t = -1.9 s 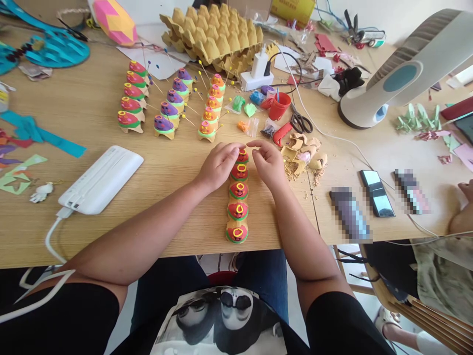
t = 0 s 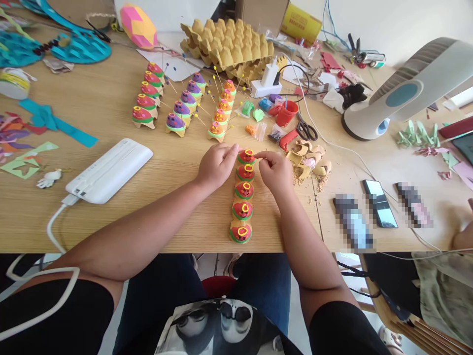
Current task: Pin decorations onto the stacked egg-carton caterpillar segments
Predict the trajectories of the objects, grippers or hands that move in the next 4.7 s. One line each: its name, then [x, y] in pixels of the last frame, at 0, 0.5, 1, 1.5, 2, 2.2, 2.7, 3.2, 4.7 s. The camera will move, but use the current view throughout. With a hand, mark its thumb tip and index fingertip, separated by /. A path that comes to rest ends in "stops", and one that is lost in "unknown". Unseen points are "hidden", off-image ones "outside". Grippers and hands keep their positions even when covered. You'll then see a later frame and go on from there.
left hand: [238, 143]/[244, 154] [239, 142]/[244, 153] [240, 142]/[245, 154] [240, 143]/[245, 154] [234, 138]/[241, 145] [237, 140]/[243, 147] [237, 140]/[244, 147] [238, 140]/[244, 147] [253, 162]/[253, 153]
right hand: [263, 161]/[253, 158] [262, 161]/[252, 156] [262, 161]/[252, 157] [262, 160]/[252, 155] [266, 150]/[264, 146] [262, 150]/[261, 146] [262, 146]/[261, 142] [267, 145]/[266, 141] [251, 157]/[254, 148]

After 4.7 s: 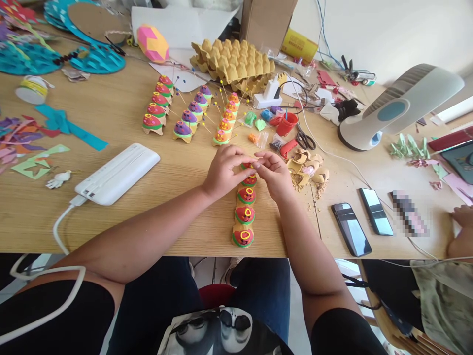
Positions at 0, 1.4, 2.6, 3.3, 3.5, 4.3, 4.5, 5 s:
red egg-carton caterpillar with yellow rings: [246, 197] [246, 197] [247, 181] [249, 176] stops
left hand: [256, 168]/[256, 161] [244, 157]/[247, 144] [231, 144]/[235, 151] [232, 145]/[235, 145] unknown
right hand: [255, 163]/[257, 155] [276, 146]/[272, 161] [262, 152]/[266, 165] [266, 153]/[270, 157] [268, 154]/[271, 156] [271, 155]/[273, 155] [269, 155]/[271, 156] [275, 157]/[271, 153]

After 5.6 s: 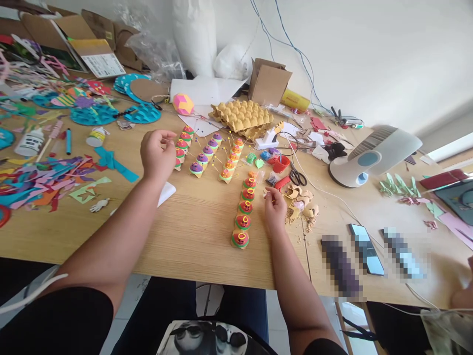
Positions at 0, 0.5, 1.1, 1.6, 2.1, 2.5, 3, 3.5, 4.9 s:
bunch of ball-headed pins: hidden hidden hidden hidden hidden hidden [188, 120] [197, 127] hidden
left hand: [172, 142]/[174, 136] [187, 155]/[191, 156] [185, 136]/[183, 135] [192, 145]/[192, 141] [191, 142]/[189, 144] [190, 142]/[189, 141] [191, 128]/[189, 127] [201, 134]/[195, 133] unknown
right hand: [268, 193]/[264, 189] [263, 192]/[259, 188] [254, 193]/[254, 198] stops

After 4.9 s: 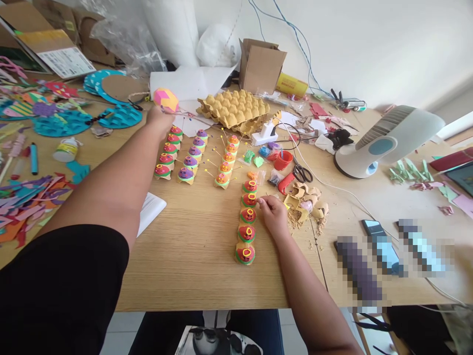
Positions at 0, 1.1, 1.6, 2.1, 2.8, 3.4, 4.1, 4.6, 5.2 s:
bunch of ball-headed pins: hidden [188, 120] [189, 119] [183, 117] [185, 142] [177, 144] hidden hidden [198, 180]
right hand: [258, 198]/[256, 203] [256, 199]/[254, 203] [256, 200]/[253, 204] [257, 199]/[254, 203] [256, 199]/[253, 203] [256, 199]/[253, 203] [256, 198]/[253, 203] [256, 198]/[253, 202] [259, 198]/[254, 194]

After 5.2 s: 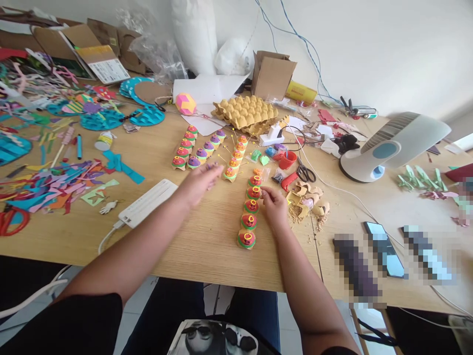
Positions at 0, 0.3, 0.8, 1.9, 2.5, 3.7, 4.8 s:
bunch of ball-headed pins: [211, 169] [229, 195] [234, 196] [229, 200] [229, 198] [240, 204] hidden
left hand: [225, 166]/[217, 173] [243, 194]/[241, 202] [243, 197]/[239, 204] [242, 200]/[238, 208] [237, 196]/[231, 205] [240, 205]/[240, 207] [242, 207]/[240, 213]
right hand: [263, 191]/[259, 188] [269, 193]/[261, 188] [246, 206]/[241, 201] [251, 208]/[245, 208] [286, 189]/[285, 194] [245, 206]/[240, 201] [249, 202]/[252, 206]

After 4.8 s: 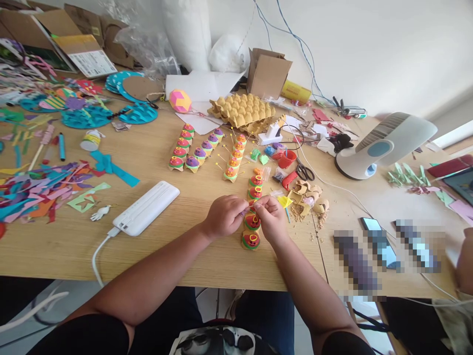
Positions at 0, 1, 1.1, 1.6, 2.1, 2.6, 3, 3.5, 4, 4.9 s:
bunch of ball-headed pins: hidden hidden hidden [238, 203] [238, 206] [235, 203] [233, 201] [231, 195] [229, 197] [241, 208]
left hand: [246, 208]/[244, 214] [238, 194]/[235, 204] [239, 194]/[236, 204] [248, 203]/[244, 214] [250, 206]/[243, 217] [252, 208]/[243, 219] [245, 200]/[236, 211] [243, 195]/[241, 202] [231, 196]/[228, 201] [249, 211]/[254, 193]
right hand: [254, 203]/[256, 207] [300, 193]/[298, 199] [301, 193]/[299, 196] [252, 205]/[250, 201] [252, 206]/[249, 207] [258, 211]/[253, 210] [290, 192]/[287, 197] [287, 191]/[286, 194] [275, 192]/[275, 201] [246, 211]/[244, 206]

